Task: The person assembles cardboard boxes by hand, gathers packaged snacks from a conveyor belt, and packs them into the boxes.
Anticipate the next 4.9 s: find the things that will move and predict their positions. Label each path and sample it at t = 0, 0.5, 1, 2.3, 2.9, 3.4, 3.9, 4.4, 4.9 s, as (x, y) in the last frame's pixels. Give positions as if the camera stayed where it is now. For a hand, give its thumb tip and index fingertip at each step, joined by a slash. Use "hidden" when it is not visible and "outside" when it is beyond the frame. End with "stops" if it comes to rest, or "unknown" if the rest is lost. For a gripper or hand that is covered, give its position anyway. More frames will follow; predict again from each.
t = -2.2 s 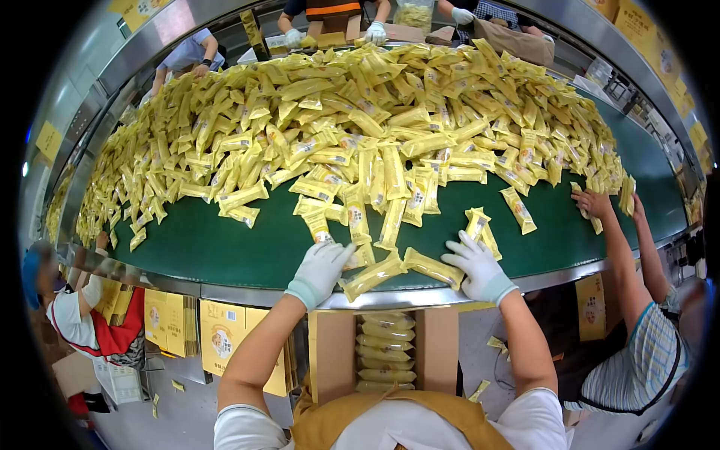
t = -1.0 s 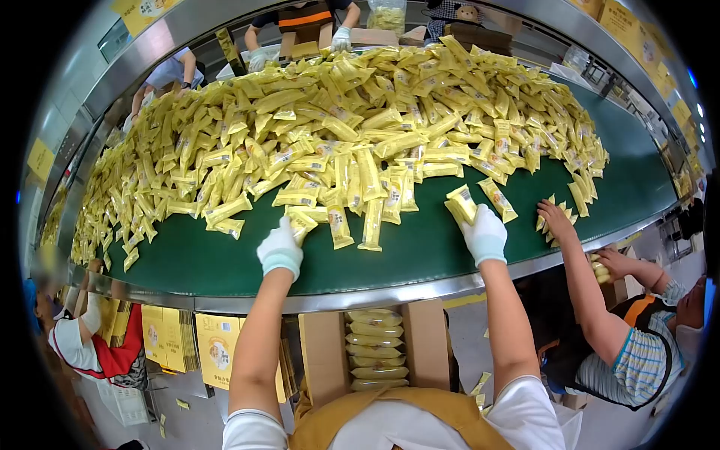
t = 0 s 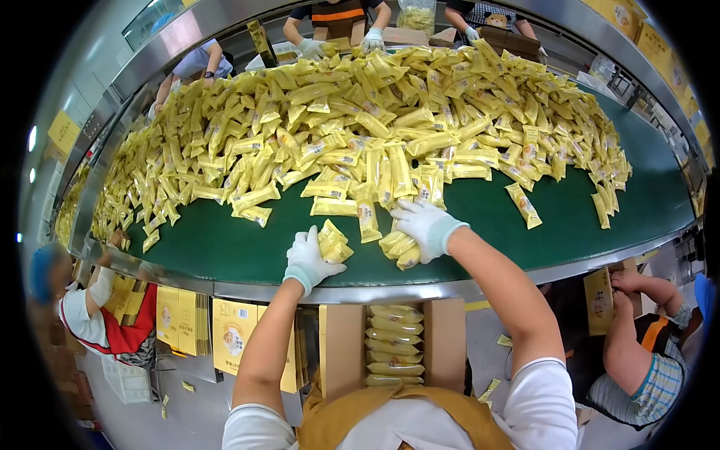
bunch of yellow snack packets: (332, 242) (367, 215) (369, 216) (303, 260) (402, 348) (402, 323) (396, 324) stops
bunch of yellow snack packets: (402, 245) (430, 257) (452, 263) (453, 304) (386, 388) (385, 380) (396, 366) stops
bunch of yellow snack packets: hidden hidden hidden hidden hidden (338, 206) (339, 202) (354, 237) (333, 227)
bunch of yellow snack packets: hidden hidden hidden hidden (453, 219) (453, 219) (442, 197) (451, 238) (453, 218)
left hand: (341, 267)/(311, 228) (385, 191)/(387, 191) (378, 237)/(366, 198) (252, 246)/(303, 227) (417, 398)/(414, 311) (399, 352)/(413, 311) (352, 193)/(340, 172) (360, 275)/(370, 244) (337, 232)/(314, 216)
right hand: (423, 257)/(403, 229) (443, 282)/(430, 237) (456, 288)/(455, 247) (450, 350)/(451, 278) (381, 395)/(367, 357) (400, 385)/(385, 362) (433, 207)/(443, 172) (453, 279)/(450, 236) (455, 233)/(467, 221)

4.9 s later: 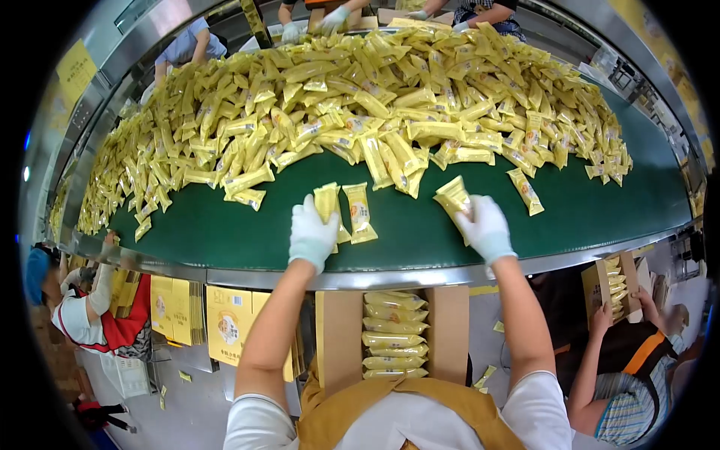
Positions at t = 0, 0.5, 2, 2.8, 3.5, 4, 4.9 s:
yellow cardboard box: (393, 334) (393, 334) (393, 334) (399, 335) (428, 322) (405, 265) hidden
bunch of yellow snack packets: (330, 210) (385, 227) (315, 231) (402, 321) hidden hidden hidden
bunch of yellow snack packets: (456, 202) (455, 192) (444, 297) (417, 366) hidden hidden hidden
left hand: (334, 215)/(310, 198) (379, 249)/(371, 232) (324, 242)/(305, 205) (418, 386)/(416, 332) (352, 337)/(331, 310) (378, 293)/(370, 269) outside
right hand: (457, 218)/(469, 205) (452, 212)/(469, 206) (449, 333)/(448, 269) (444, 341)/(456, 338) (489, 289)/(489, 289) (508, 269)/(498, 243) outside

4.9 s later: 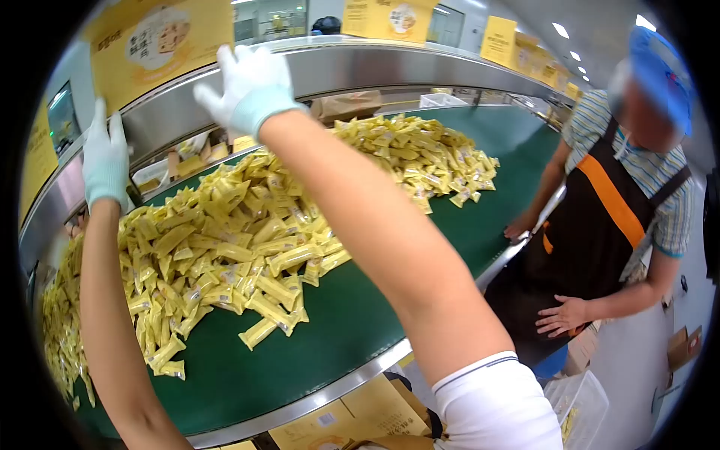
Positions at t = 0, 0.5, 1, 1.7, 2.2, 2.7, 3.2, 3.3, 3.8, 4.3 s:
yellow cardboard box: (160, 47) outside outside outside outside hidden hidden hidden hidden hidden
yellow cardboard box: (349, 422) (349, 422) (357, 432) (362, 442) (377, 431) (370, 448) (348, 443) (348, 441) (346, 447) (351, 446)
left hand: (118, 113)/(105, 101) (300, 410)/(294, 388) outside/(312, 436) outside outside outside outside outside outside/(344, 447) outside/(352, 432)
right hand: (199, 92)/(232, 46) (388, 359)/(398, 364) (369, 390)/(385, 371) (422, 354)/(426, 327) (444, 365)/(445, 338) (405, 410)/(377, 390) (381, 415)/(369, 408) (384, 407)/(374, 401) outside (373, 441)/(355, 402)

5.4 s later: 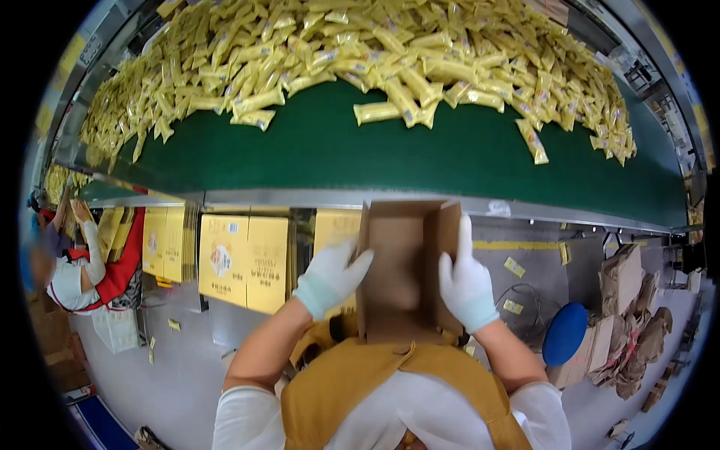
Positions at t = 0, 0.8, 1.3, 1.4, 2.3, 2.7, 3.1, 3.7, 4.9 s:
yellow cardboard box: (409, 270) (395, 263) stops
bunch of yellow snack packets: hidden hidden hidden hidden (387, 159) (381, 165) (413, 136) (377, 153) (372, 149)
bunch of yellow snack packets: hidden hidden hidden hidden (461, 166) (463, 173) (456, 170) (437, 154) (493, 138)
left hand: (369, 253)/(359, 253) (351, 256)/(340, 228) (401, 62)/(392, 50) (402, 73)/(394, 60) (389, 171)/(391, 139) (376, 181)/(371, 154) (402, 143)/(414, 120) (359, 165)/(363, 144) (371, 180)/(372, 126)
right hand: (446, 259)/(469, 216) (436, 238)/(441, 209) (471, 67)/(479, 71) (453, 73)/(465, 76) (461, 180)/(467, 144) (468, 167)/(479, 147) (466, 183)/(470, 162) (450, 153)/(444, 144) (482, 148)/(501, 131)

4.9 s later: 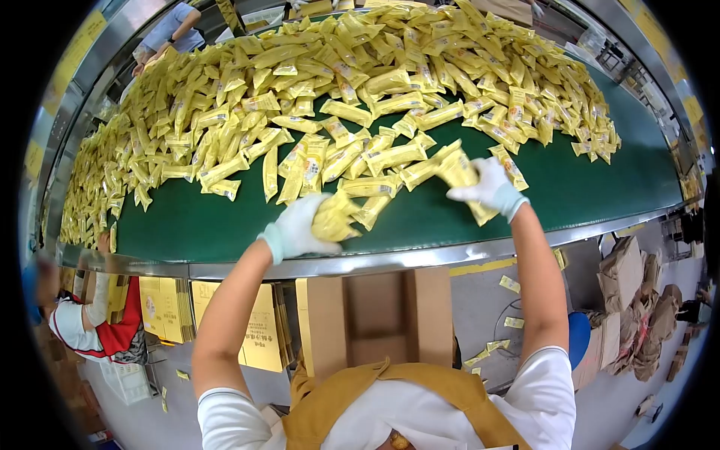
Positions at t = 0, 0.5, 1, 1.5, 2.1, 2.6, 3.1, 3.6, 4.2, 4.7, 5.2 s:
bunch of yellow snack packets: (335, 217) (370, 206) (318, 218) (259, 244) (392, 317) (375, 297) stops
bunch of yellow snack packets: (464, 180) (451, 194) (450, 210) (438, 286) (372, 355) (369, 352) (378, 338) stops
bunch of yellow snack packets: hidden hidden hidden hidden hidden hidden hidden (340, 199) (363, 219) (304, 176) (306, 203)
bunch of yellow snack packets: hidden hidden hidden hidden (416, 189) (416, 189) (412, 185) (424, 188) (456, 202) (439, 171) (448, 192)
left hand: (336, 253)/(331, 194) (357, 241)/(360, 191) (329, 245)/(302, 190) (229, 233)/(261, 213) (391, 325)/(395, 278) (392, 314)/(397, 274) (338, 193)/(337, 181) (328, 208)/(335, 185) (369, 228)/(351, 208) (296, 194)/(287, 175) (333, 221)/(310, 182)
right hand: (450, 197)/(472, 168) (448, 225)/(465, 190) (446, 237)/(463, 183) (432, 336)/(427, 254) (375, 368)/(365, 332) (374, 374)/(375, 340) (419, 181)/(415, 169) (409, 197)/(422, 172) (456, 209)/(466, 199) (446, 166)/(441, 156) (441, 216)/(448, 174)

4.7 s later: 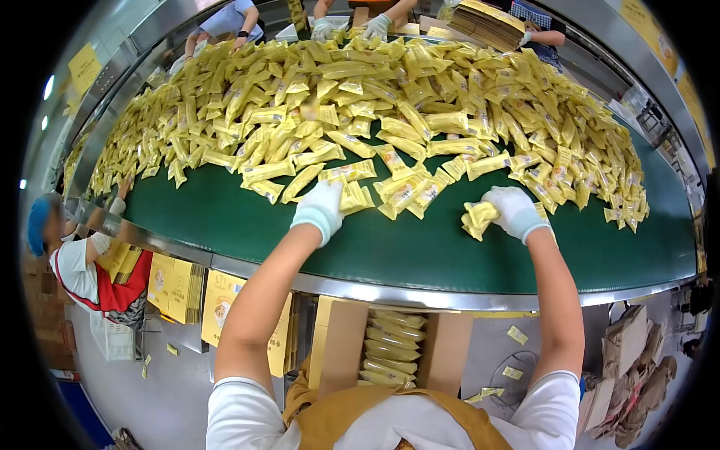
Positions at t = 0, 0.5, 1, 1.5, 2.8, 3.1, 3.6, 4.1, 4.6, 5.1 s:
bunch of yellow snack packets: (351, 197) (347, 223) (351, 239) (340, 200) (380, 327) (411, 340) (398, 328) stops
bunch of yellow snack packets: (479, 218) (484, 240) (534, 217) (521, 232) (378, 368) (379, 375) (392, 366) stops
bunch of yellow snack packets: hidden hidden hidden hidden hidden hidden (298, 195) (317, 192) (328, 232) (388, 217)
bunch of yellow snack packets: hidden hidden hidden hidden hidden hidden (425, 207) (405, 199) (458, 281) (429, 263)
left hand: (341, 215)/(336, 194) (370, 248)/(357, 206) (357, 270)/(337, 214) (348, 234)/(331, 193) (385, 378)/(395, 305) (409, 362)/(427, 322) (378, 352)/(391, 333) (361, 193)/(355, 173) (319, 247)/(319, 225) (381, 232)/(371, 216)
right hand: (489, 217)/(487, 206) (474, 264)/(490, 225) (519, 221)/(531, 210) (504, 248)/(531, 225) (389, 394)/(381, 359) (382, 403)/(381, 363) (421, 353)/(419, 350) (399, 195)/(409, 172) (464, 296)/(474, 266) (444, 264)/(439, 254)

